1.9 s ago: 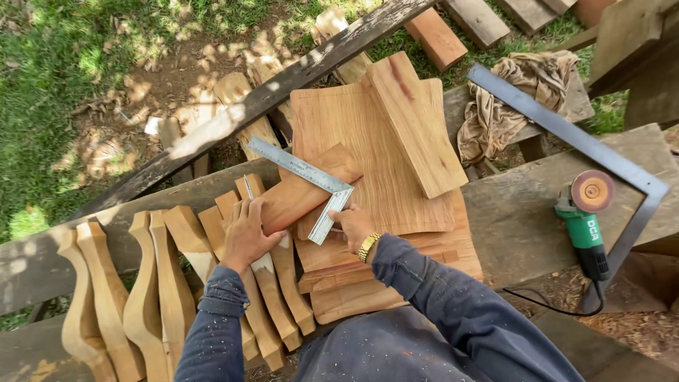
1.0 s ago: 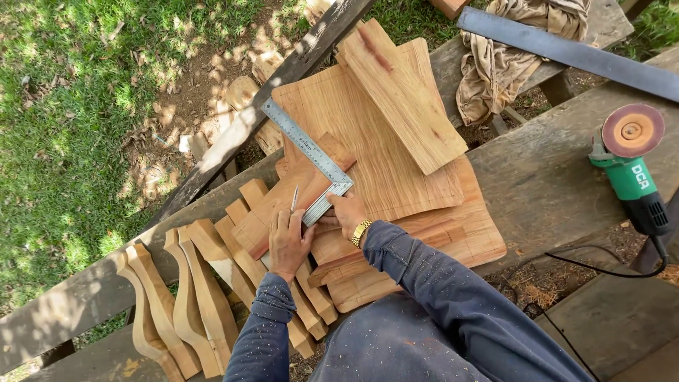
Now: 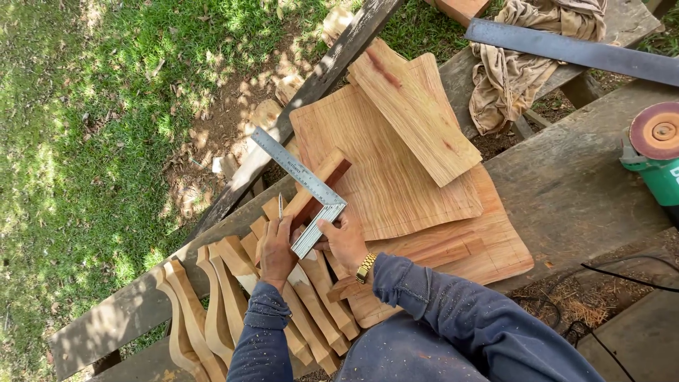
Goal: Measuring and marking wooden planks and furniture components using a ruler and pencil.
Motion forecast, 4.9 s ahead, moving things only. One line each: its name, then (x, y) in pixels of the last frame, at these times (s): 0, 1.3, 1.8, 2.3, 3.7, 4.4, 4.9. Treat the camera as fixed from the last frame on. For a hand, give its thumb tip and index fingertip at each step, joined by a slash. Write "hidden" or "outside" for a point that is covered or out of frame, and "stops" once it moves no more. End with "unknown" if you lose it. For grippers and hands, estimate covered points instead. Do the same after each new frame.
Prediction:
reddish wooden plank: (303, 204) (290, 208) (285, 205) (268, 205) (280, 192) (280, 210) (292, 229)
small metal try square: (309, 180) (328, 170) (363, 148) (382, 159) (429, 151) (422, 154) (339, 178)
pencil with black tip: (280, 206) (301, 216) (284, 215) (240, 212) (321, 172) (282, 177) (290, 201)
left hand: (296, 231)/(291, 215) (322, 238)/(308, 225) (301, 235)/(288, 220) (259, 220)/(257, 214) (328, 209)/(319, 179) (301, 206)/(291, 195) (328, 233)/(303, 214)
right hand: (320, 220)/(318, 218) (339, 213)/(341, 216) (373, 198)/(374, 199) (394, 214)/(393, 218) (429, 209)/(424, 209) (427, 213)/(422, 213) (361, 223)/(359, 223)

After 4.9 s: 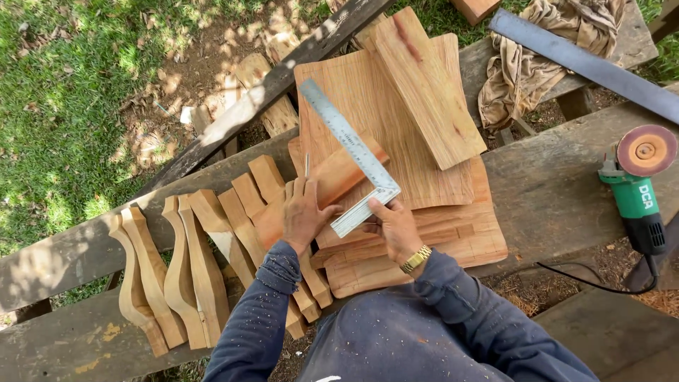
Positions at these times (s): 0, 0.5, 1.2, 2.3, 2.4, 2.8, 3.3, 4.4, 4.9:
small metal try square: (359, 153) (332, 175) (338, 173) (340, 171) (340, 171) (331, 161) (331, 160) (353, 185) (341, 169)
pencil with black tip: (307, 167) (291, 198) (317, 201) (309, 201) (310, 210) (356, 165) (366, 168) (364, 145) (400, 180)
left hand: (340, 205)/(318, 182) (312, 225)/(294, 215) (334, 241)/(324, 222) (328, 232)/(321, 204) (318, 211)/(326, 192) (369, 161)/(362, 172) (379, 165)/(363, 178) (372, 150)/(358, 146) (409, 192)/(393, 186)
right hand: (373, 200)/(370, 201) (342, 211)/(341, 212) (349, 210)/(344, 210) (354, 206)/(348, 209) (354, 207)/(348, 211) (354, 209)/(350, 210) (356, 207)/(352, 209) (358, 208)/(355, 212) (362, 206)/(357, 211)

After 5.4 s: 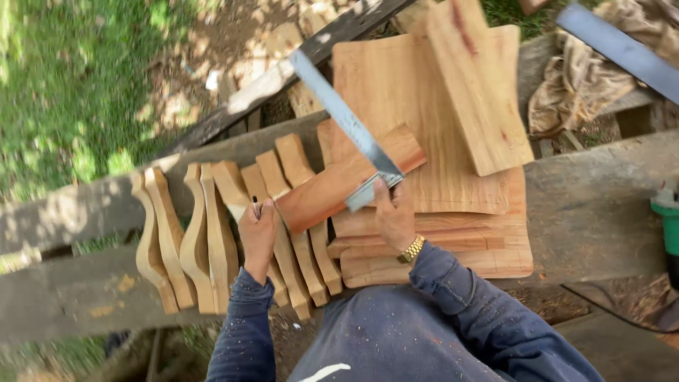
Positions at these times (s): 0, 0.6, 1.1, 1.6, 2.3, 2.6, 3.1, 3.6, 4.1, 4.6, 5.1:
reddish wooden plank: (348, 180) (348, 180) (348, 180) (348, 180) (348, 180) (348, 180) (348, 180) (348, 180) (348, 180) (348, 180) (327, 179)
small metal try square: (358, 133) (270, 186) (275, 199) (282, 195) (278, 194) (278, 196) (278, 194) (282, 197) (280, 193) (270, 203) (181, 297)
pencil with black tip: (256, 207) (275, 231) (289, 238) (298, 233) (275, 254) (254, 252) (259, 229) (258, 251) (262, 240) (257, 252) (247, 286)
left hand: (267, 200)/(268, 212) (281, 234)/(270, 228) (302, 237)/(309, 234) (310, 228)/(316, 228) (282, 245)/(299, 249) (248, 241)/(256, 236) (258, 224)/(254, 216) (262, 249)/(264, 242) (260, 231)/(259, 225) (261, 252)/(280, 252) (209, 307)/(227, 290)
right hand: (377, 181)/(370, 175) (299, 222)/(281, 200) (311, 240)/(281, 234) (328, 246)/(285, 212) (331, 235)/(287, 215) (331, 235)/(285, 218) (332, 237)/(287, 217) (331, 236)/(288, 217) (332, 235)/(288, 215) (314, 227)/(290, 222) (343, 226)/(295, 182)

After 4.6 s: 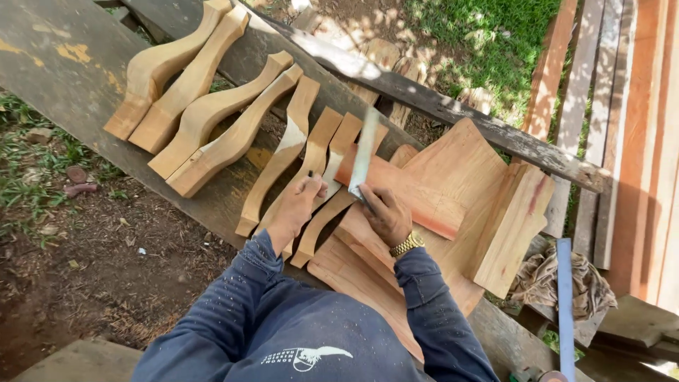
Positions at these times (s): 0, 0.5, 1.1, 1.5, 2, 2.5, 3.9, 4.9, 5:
reddish wooden plank: (402, 192) (393, 186) (411, 197) (426, 208) (427, 210) (416, 222) (423, 202) (411, 217) (411, 218)
small metal try square: (362, 159) (247, 144) (238, 175) (245, 173) (238, 174) (242, 173) (264, 177) (289, 178) (288, 178)
pencil with black tip: (310, 176) (282, 192) (241, 215) (243, 210) (236, 216) (241, 217) (251, 207) (269, 209) (269, 210)
left hand: (318, 181)/(321, 195) (268, 179)/(279, 180) (262, 207)/(270, 210) (267, 204)/(273, 205) (257, 215)/(263, 211) (263, 216)/(268, 220) (275, 217)/(260, 204) (293, 224)/(275, 212) (292, 225)/(273, 209)
right hand: (366, 207)/(362, 187) (378, 226)/(388, 166) (418, 200)/(421, 190) (430, 214)/(429, 204) (431, 209)/(434, 198) (411, 235)/(418, 223) (424, 206)/(436, 188) (404, 225)/(418, 216) (405, 225)/(418, 215)

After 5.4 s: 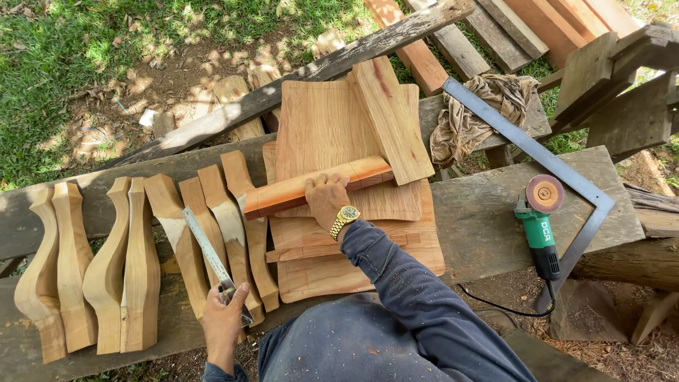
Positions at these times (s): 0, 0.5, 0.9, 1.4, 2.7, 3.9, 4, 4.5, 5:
reddish wooden plank: (317, 187) (314, 180) (315, 177) (319, 188) (319, 196) (345, 217) (346, 218) (346, 234) (377, 235)
small metal try square: (210, 256) (212, 260) (212, 262) (226, 255) (217, 256) (229, 253) stops
pencil with black tip: (222, 291) (223, 294) (227, 298) (229, 289) (231, 286) (318, 212) (315, 212) (318, 222) (322, 221)
left hand: (246, 285)/(229, 285) (247, 288)/(230, 289) (250, 291)/(235, 292) (252, 284)/(236, 286) (247, 279)/(219, 284) (324, 234)/(307, 226) (324, 235)/(301, 224) (323, 246)/(307, 230) (330, 223)/(321, 237)
right hand: (316, 199)/(315, 176) (310, 184)/(310, 178) (305, 190)/(303, 170) (311, 199)/(301, 185) (437, 241)/(443, 226) (439, 238)/(446, 219) (435, 234)/(442, 214) (424, 231)/(430, 208) (444, 231)/(443, 217)

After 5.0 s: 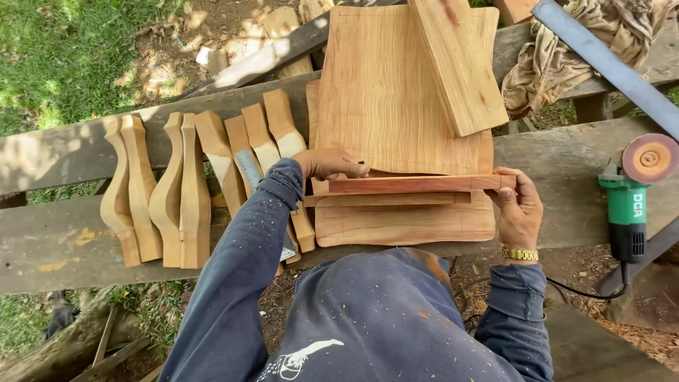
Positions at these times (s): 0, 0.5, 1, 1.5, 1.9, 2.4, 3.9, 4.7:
reddish wooden plank: (420, 184) (401, 182) (400, 182) (511, 103) (378, 173) (382, 179) (387, 192) (370, 200)
pencil with black tip: (360, 163) (342, 163) (339, 171) (391, 190) (364, 198) (324, 185) (330, 190) (290, 202)
left hand: (367, 166)/(358, 181) (349, 179)/(354, 177) (345, 193)/(354, 177) (408, 219)/(412, 165) (348, 178)/(353, 160) (332, 189)/(325, 174) (346, 201)/(334, 182) (307, 199)/(299, 199)
right hand: (502, 185)/(503, 169) (491, 180)/(495, 163) (494, 182)/(497, 162) (456, 176)/(458, 131) (404, 208)/(383, 150) (466, 220)/(487, 184) (448, 208)/(464, 182) (457, 203)/(461, 193)

